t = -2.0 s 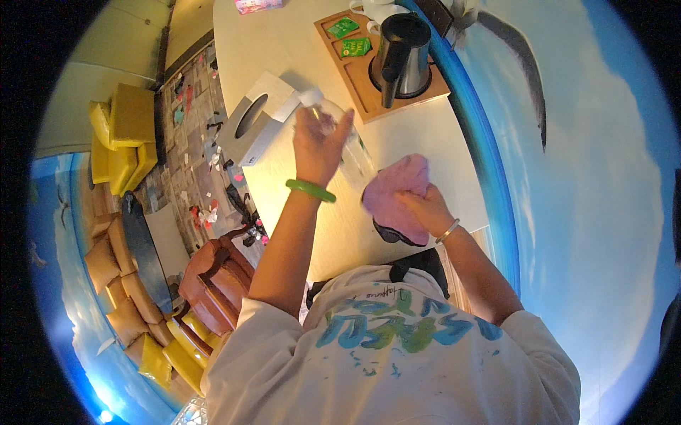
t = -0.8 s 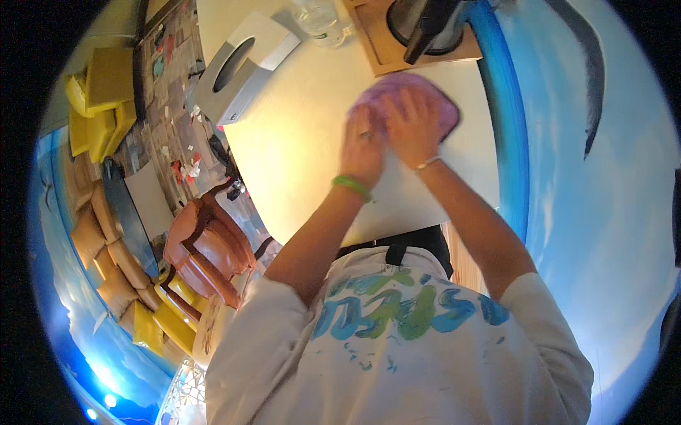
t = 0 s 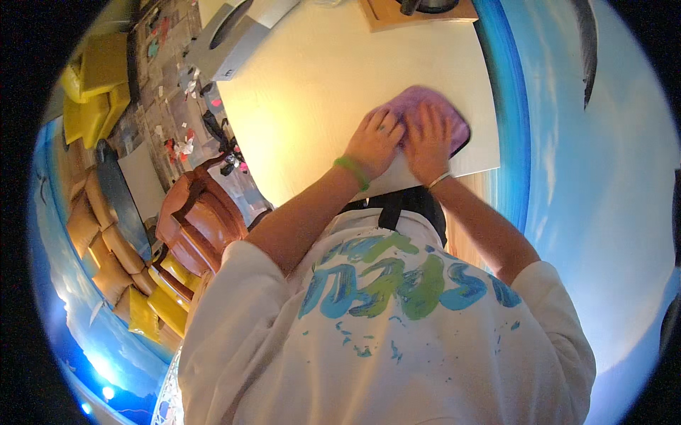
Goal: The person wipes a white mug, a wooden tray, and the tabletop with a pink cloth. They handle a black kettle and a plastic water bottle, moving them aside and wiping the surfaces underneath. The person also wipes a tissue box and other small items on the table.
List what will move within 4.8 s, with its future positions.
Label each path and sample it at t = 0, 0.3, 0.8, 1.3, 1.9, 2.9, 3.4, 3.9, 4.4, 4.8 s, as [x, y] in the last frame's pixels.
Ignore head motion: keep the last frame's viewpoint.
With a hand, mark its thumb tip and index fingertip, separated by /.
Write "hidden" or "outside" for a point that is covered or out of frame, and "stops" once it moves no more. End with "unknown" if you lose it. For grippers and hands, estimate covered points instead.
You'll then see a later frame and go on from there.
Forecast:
pink cleaning cloth: [424, 121] [317, 163] [399, 82] [302, 156] [470, 142] [308, 150] [360, 104] [484, 124] [504, 136] [466, 127]
grey and white tissue box: [236, 30] [236, 30] [236, 30] [236, 30] hidden [270, 103] [335, 177] [420, 225] [417, 226] [406, 210]
left hand: [395, 142]/[399, 123] [310, 199]/[301, 176] [383, 93]/[383, 78] [299, 191]/[291, 176] [424, 151]/[432, 117] [277, 106]/[270, 103] [338, 161]/[324, 125] [429, 203]/[411, 159] [431, 245]/[423, 187] [413, 236]/[422, 197]
right hand: [404, 136]/[408, 112] [324, 194]/[308, 175] [381, 105]/[388, 75] [306, 191]/[290, 170] [444, 149]/[468, 127] [317, 180]/[329, 142] [371, 151]/[401, 106] [461, 174]/[505, 133] [487, 171]/[517, 137] [470, 154]/[482, 128]

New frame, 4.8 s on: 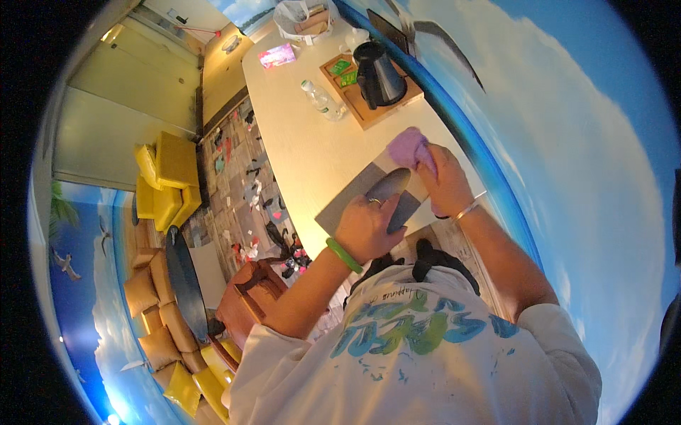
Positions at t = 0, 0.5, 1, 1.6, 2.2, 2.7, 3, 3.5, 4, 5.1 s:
pink cleaning cloth: [411, 151] [432, 173] [395, 199] [397, 185] [399, 161] [406, 180] [396, 197] [407, 174] [425, 172] [401, 209]
grey and white tissue box: [377, 198] [385, 203] [382, 195] [373, 180] [386, 193] [384, 200] [391, 190] [384, 203] [352, 209] [410, 129]
left hand: [401, 231]/[395, 199] [353, 225]/[372, 200] [372, 200]/[379, 212] [388, 201]/[382, 210] [418, 215]/[391, 216] [400, 233]/[383, 205] [395, 237]/[356, 209] [389, 239]/[352, 203] [348, 246]/[319, 211] [393, 163]/[381, 118]
right hand: [422, 166]/[424, 148] [439, 175]/[413, 178] [402, 209]/[404, 180] [402, 200]/[406, 182] [405, 178]/[410, 153] [411, 197]/[409, 177] [387, 217]/[380, 197] [396, 188]/[397, 169] [416, 172]/[425, 157] [387, 227]/[386, 206]

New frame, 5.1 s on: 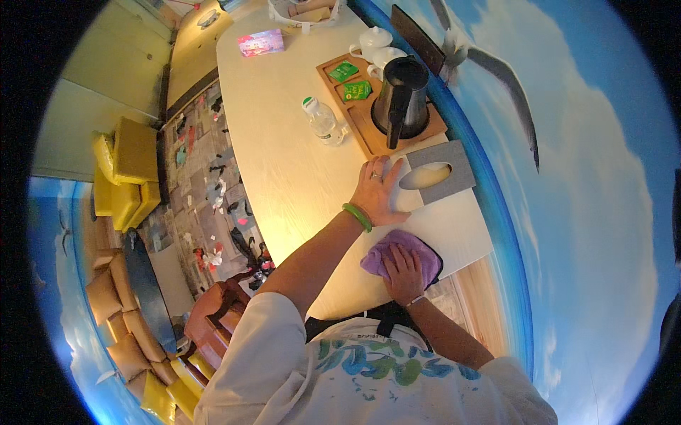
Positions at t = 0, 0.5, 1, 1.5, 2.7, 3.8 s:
pink cleaning cloth: [402, 258] [408, 259] [406, 259] [354, 261] [330, 273] [329, 273]
grey and white tissue box: [430, 176] [416, 173] stops
left hand: [404, 214]/[399, 159] [413, 269]/[422, 244] [412, 281]/[416, 255] [349, 275]/[347, 254] [324, 284]/[327, 262] [322, 285]/[325, 263]
right hand: [385, 276]/[386, 255] [388, 280]/[391, 260] [384, 274]/[387, 249] [341, 283]/[339, 262] [312, 287]/[314, 265] [309, 289]/[312, 267]

